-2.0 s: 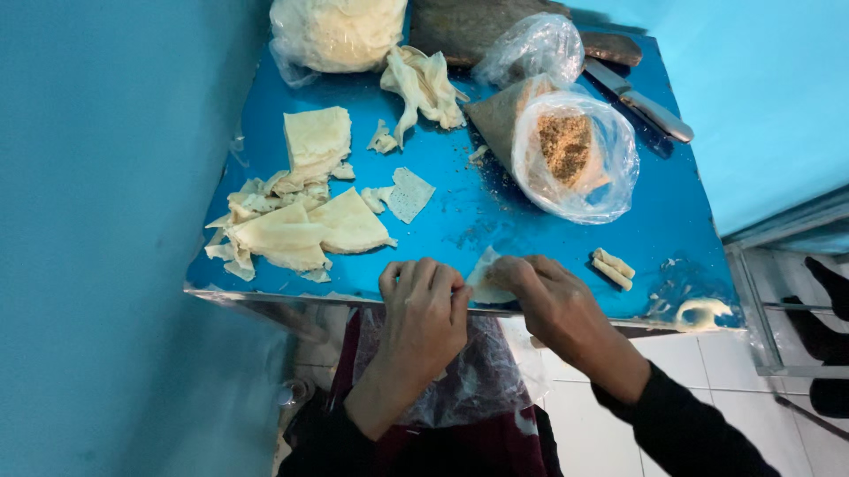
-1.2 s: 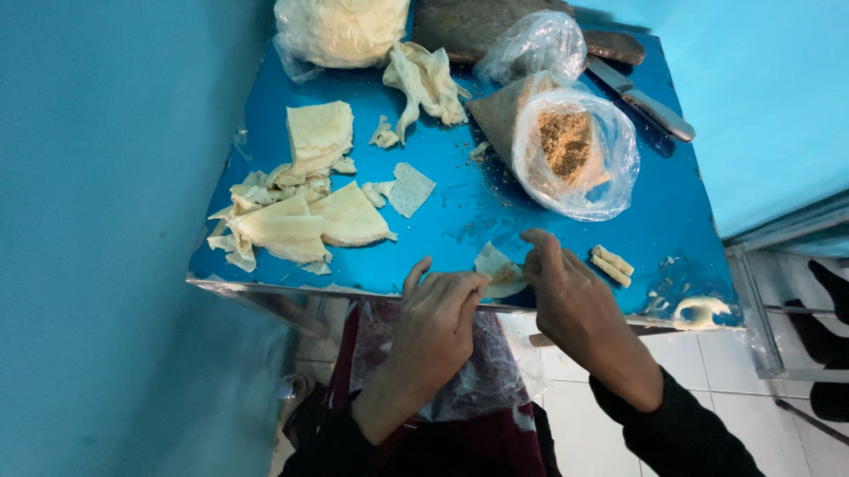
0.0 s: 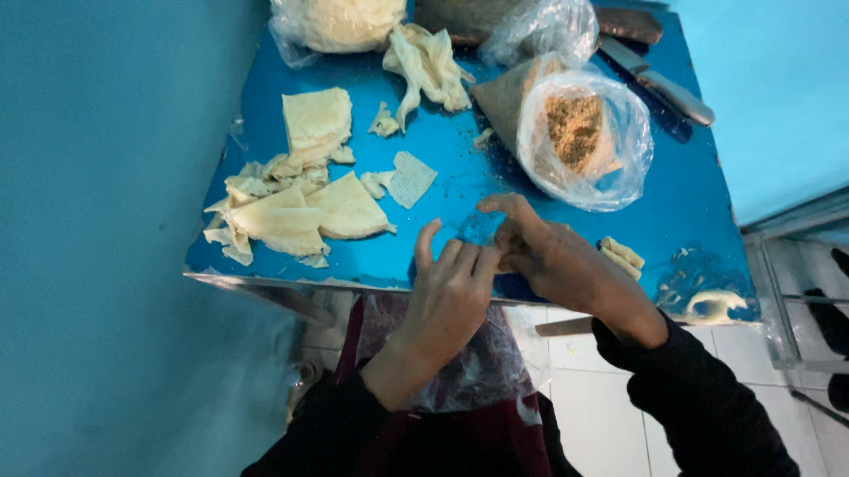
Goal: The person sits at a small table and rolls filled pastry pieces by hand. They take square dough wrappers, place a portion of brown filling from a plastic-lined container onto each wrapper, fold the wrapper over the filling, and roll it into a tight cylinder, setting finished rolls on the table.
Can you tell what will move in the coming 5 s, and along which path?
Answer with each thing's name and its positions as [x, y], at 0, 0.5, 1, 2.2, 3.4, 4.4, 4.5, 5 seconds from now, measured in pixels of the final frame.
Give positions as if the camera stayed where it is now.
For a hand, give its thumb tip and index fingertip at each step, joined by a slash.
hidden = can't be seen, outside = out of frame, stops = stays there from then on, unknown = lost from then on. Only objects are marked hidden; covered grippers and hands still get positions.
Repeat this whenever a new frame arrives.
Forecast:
small filled pastry roll: [503, 264] [500, 250] [508, 236] [506, 219] [603, 221] stops
dough wrapper / pastry roll: hidden hidden hidden hidden [286, 189] [494, 297] [511, 301] [544, 300]
left hand: [485, 270]/[492, 257] [490, 242]/[492, 246] [498, 250]/[498, 248] [382, 192]/[387, 157] [306, 217]/[276, 161] [476, 286]/[492, 281] [490, 284]/[506, 280] [531, 295]/[539, 304]
right hand: [505, 264]/[490, 212] [514, 244]/[508, 195] [533, 249]/[529, 213] [526, 228]/[525, 170] [311, 168]/[303, 106] [521, 296]/[527, 226] [531, 319]/[543, 239] [579, 319]/[588, 244]

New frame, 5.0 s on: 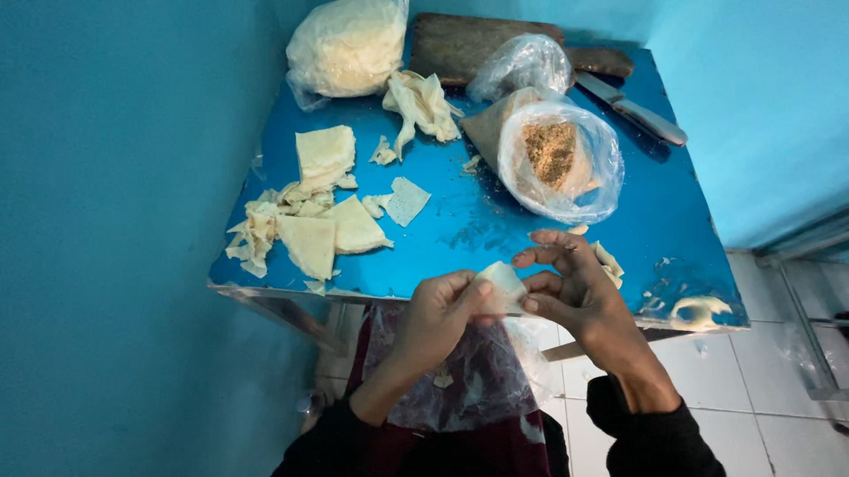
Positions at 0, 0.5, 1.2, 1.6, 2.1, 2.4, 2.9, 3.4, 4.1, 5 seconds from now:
dough wrapper / pastry roll: [500, 289] [490, 253] [494, 271] [493, 280] [503, 275] [481, 274] [461, 269] [465, 277] [441, 280] [477, 291]
left hand: [489, 285]/[499, 295] [483, 246]/[480, 246] [480, 301]/[480, 278] [472, 320]/[478, 293] [480, 316]/[485, 294] [467, 311]/[471, 293] [449, 306]/[456, 286] [447, 312]/[452, 298] [436, 288]/[426, 282] [458, 307]/[454, 291]
right hand: [527, 301]/[533, 239] [537, 273]/[552, 220] [563, 268]/[547, 238] [680, 323]/[646, 274] [718, 346]/[674, 322] [531, 315]/[505, 263] [506, 324]/[469, 266] [533, 158]/[531, 128] [453, 283]/[463, 269] [527, 304]/[516, 261]

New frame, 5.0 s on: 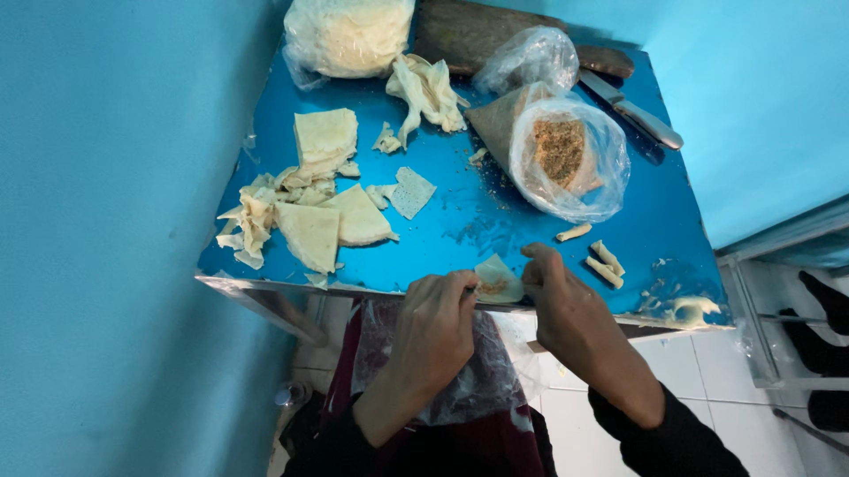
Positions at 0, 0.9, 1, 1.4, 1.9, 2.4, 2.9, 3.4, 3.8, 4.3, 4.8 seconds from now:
dough wrapper / pastry roll: [496, 281] [490, 267] [490, 265] [493, 265] [489, 274] [498, 281] [482, 263] [607, 223] stops
triangular stack of dough wrappers: [309, 235] [309, 235] [309, 235] [309, 235] [309, 235] [309, 235] [309, 235] [327, 223] [317, 205] [417, 224] [454, 243]
left hand: [476, 296]/[473, 281] [472, 289]/[483, 277] [473, 286]/[483, 278] [483, 296]/[489, 283] [488, 271]/[482, 263] [483, 300]/[482, 291] [499, 284]/[476, 225] [309, 229]/[295, 202] [293, 215]/[270, 183] [402, 236]/[420, 236] [460, 257]/[465, 240]
right hand: [537, 294]/[530, 254] [504, 298]/[504, 265] [508, 288]/[502, 253] [521, 285]/[506, 246] [509, 278]/[501, 231] [521, 285]/[521, 245] [515, 284]/[503, 239] [498, 241]/[494, 216] [329, 206]/[321, 148] [436, 250]/[460, 199] [488, 241]/[513, 204]

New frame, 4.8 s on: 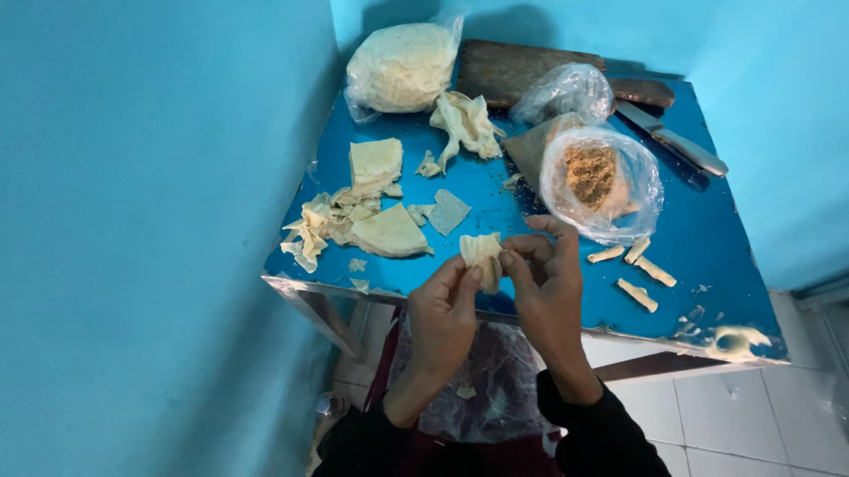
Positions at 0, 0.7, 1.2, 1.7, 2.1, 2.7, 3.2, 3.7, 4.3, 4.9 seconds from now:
dough wrapper / pastry roll: [487, 257] [613, 254] [486, 198] [566, 216] [532, 287] [541, 294] stops
triangular stack of dough wrappers: [479, 261] [388, 235] [375, 236] stops
left hand: [478, 270]/[484, 255] [391, 236]/[370, 218] [376, 232]/[346, 207] [383, 235]/[365, 204] [505, 316]/[513, 288] [509, 328]/[516, 306] [494, 322]/[522, 308] [506, 333]/[527, 312] [497, 317]/[505, 306] [498, 321]/[515, 307]
right hand: [505, 256]/[529, 222] [622, 254]/[651, 221] [499, 188]/[523, 152] [582, 209]/[598, 160] [551, 316]/[552, 265] [580, 328]/[577, 289] [725, 373]/[690, 327] [584, 309]/[543, 280] [632, 325]/[589, 293] [734, 375]/[686, 331]

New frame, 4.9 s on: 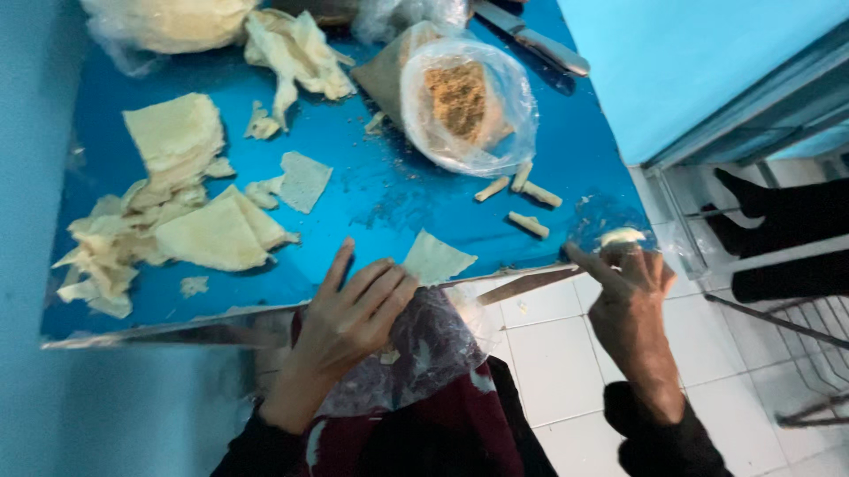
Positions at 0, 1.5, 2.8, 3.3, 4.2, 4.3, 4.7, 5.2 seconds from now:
left hand: [394, 297]/[408, 279] [398, 284]/[385, 266] [423, 274]/[412, 275] [428, 294]/[430, 277] [426, 282]/[426, 275] [424, 281]/[426, 269] [426, 265]/[432, 254] [424, 259]/[430, 260]
right hand: [613, 282]/[571, 254] [449, 99]/[455, 58] [484, 260]/[477, 247] [474, 266]/[463, 236] [460, 285]/[452, 251] [456, 288]/[450, 254] [445, 259]/[426, 212] [453, 252]/[440, 209]

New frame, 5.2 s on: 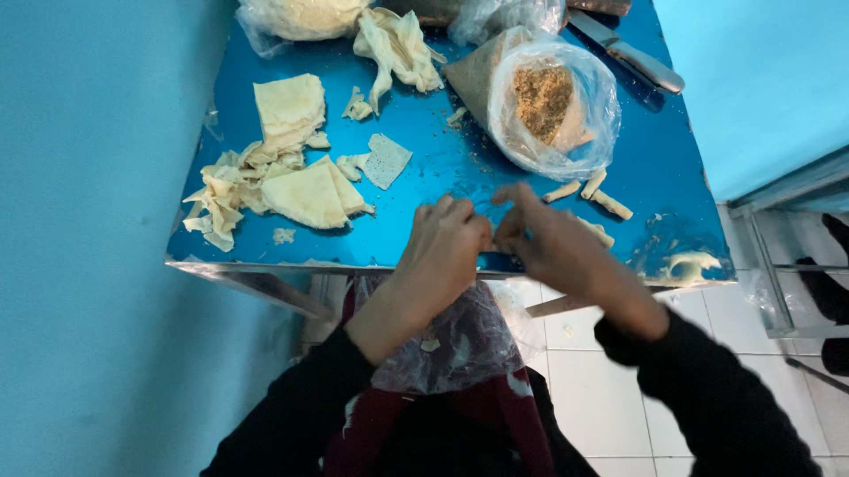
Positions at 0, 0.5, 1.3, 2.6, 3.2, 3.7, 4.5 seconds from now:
dough wrapper / pastry roll: [491, 244] [493, 225] [491, 227] [589, 208] stops
triangular stack of dough wrappers: [304, 195] [304, 195] [304, 195] [304, 195] [304, 195] [296, 176] [301, 181]
left hand: [475, 244]/[480, 246] [475, 251]/[482, 235] [504, 251]/[479, 187] [300, 246]/[282, 226] [282, 229]/[270, 203] [274, 206]/[261, 185] [263, 212]/[253, 187]
right hand: [503, 240]/[497, 198] [512, 238]/[502, 206] [534, 268]/[508, 210] [634, 228]/[654, 181] [559, 187]/[562, 139] [311, 161]/[294, 111] [313, 165]/[316, 122]

